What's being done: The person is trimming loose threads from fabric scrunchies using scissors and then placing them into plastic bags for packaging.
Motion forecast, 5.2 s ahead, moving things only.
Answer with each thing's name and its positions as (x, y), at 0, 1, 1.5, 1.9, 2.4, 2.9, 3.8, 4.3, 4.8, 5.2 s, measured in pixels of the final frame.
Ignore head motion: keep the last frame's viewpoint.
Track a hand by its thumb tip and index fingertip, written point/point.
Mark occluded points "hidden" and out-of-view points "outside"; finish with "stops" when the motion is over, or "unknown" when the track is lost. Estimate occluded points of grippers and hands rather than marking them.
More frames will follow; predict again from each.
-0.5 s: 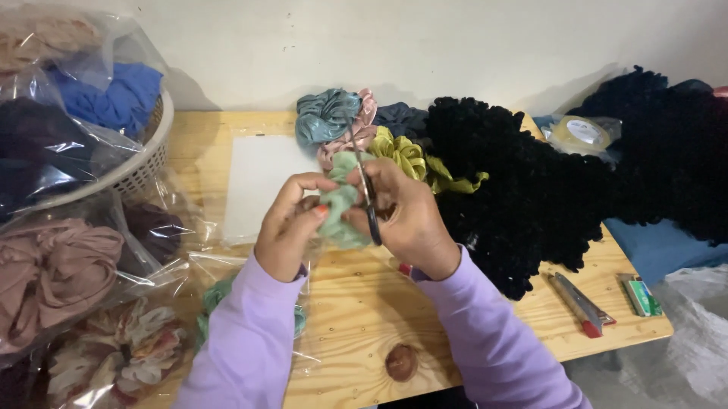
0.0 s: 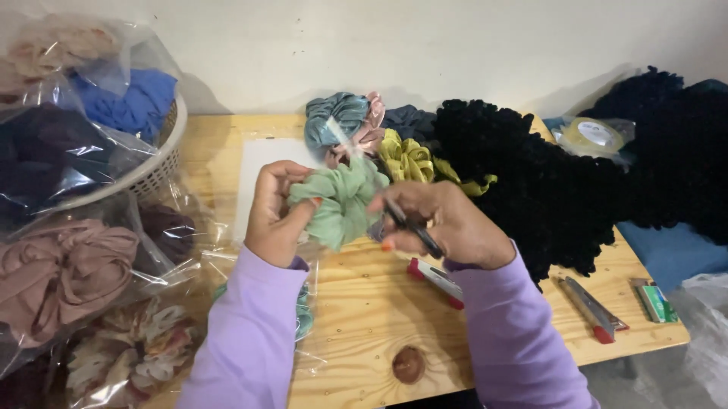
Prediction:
mint green scrunchie: (338, 202) (365, 224) (341, 209) (333, 200) (329, 192) (330, 186) (350, 221) (352, 217) (355, 225) (351, 226)
black-handled scissors: (384, 199) (397, 170) (391, 222) (390, 252) (386, 246) (378, 238) (376, 211) (394, 190) (394, 193) (415, 165)
left hand: (313, 200)/(299, 171) (334, 224)/(362, 219) (321, 208)/(335, 184) (292, 197)/(318, 172) (292, 188)/(316, 166) (296, 186)/(315, 165) (346, 251)/(334, 164) (337, 208)/(330, 194) (350, 222)/(341, 195) (332, 198)/(326, 184)
right hand: (378, 241)/(368, 208) (378, 194)/(388, 169) (361, 242)/(364, 209) (381, 285)/(398, 272) (383, 288)/(394, 276) (368, 279)/(374, 265) (363, 230)/(367, 174) (374, 200)/(390, 170) (365, 213)/(386, 166) (385, 192)/(401, 164)

